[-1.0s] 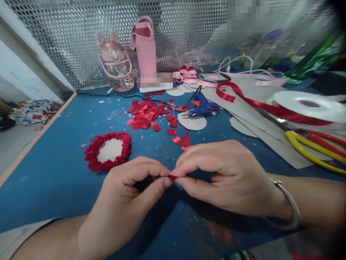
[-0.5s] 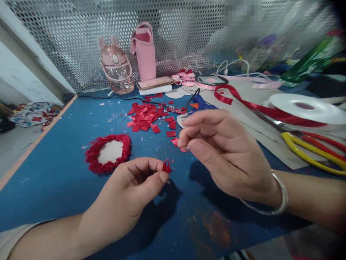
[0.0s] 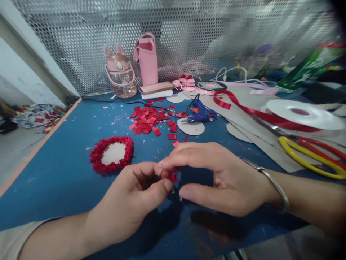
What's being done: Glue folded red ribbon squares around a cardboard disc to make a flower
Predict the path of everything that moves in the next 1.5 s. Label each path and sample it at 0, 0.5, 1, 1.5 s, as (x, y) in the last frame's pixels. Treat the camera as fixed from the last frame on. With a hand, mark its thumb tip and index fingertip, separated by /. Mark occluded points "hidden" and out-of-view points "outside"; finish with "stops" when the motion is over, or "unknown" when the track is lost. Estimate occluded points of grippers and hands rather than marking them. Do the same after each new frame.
folded red ribbon square: (172, 176) (175, 185) (172, 178) (170, 176)
left hand: (177, 181)/(169, 188) (177, 188)/(177, 195) (166, 179)/(171, 180) (174, 178)/(169, 186)
right hand: (181, 187)/(161, 172) (179, 183)/(178, 188) (177, 172)/(179, 183) (189, 172)/(174, 176)

